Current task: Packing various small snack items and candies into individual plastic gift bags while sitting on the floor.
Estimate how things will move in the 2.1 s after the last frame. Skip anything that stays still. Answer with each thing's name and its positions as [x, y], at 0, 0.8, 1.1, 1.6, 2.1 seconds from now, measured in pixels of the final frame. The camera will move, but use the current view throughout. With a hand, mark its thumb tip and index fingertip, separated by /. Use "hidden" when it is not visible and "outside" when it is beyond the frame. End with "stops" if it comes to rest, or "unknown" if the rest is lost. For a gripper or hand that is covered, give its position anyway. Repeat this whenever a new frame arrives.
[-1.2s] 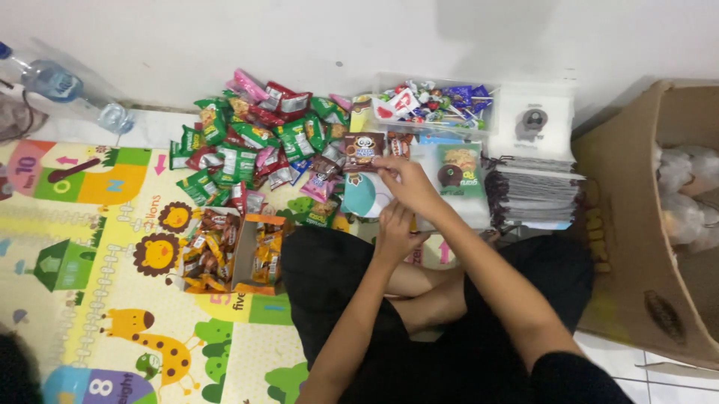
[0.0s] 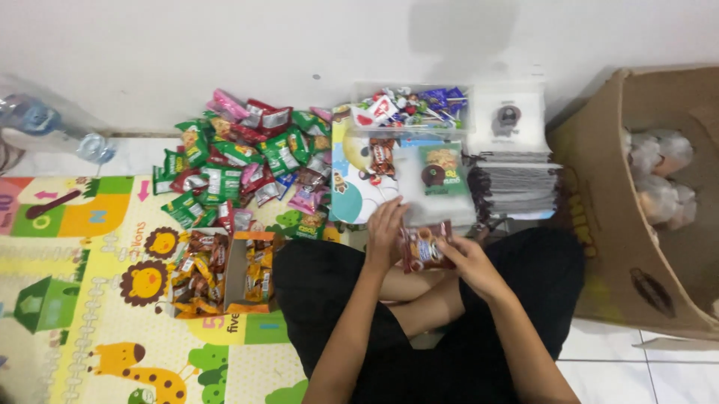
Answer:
brown snack packet: [425, 247] [437, 243] [437, 227] [424, 204] [422, 186]
left hand: [406, 230]/[406, 202] [417, 227]/[425, 217] [422, 226]/[431, 213] [436, 233]/[447, 209] [442, 237]/[452, 214]
right hand: [433, 246]/[430, 247] [452, 244]/[450, 244] [457, 235]/[454, 233] [445, 229]/[442, 229] [450, 213]/[436, 202]

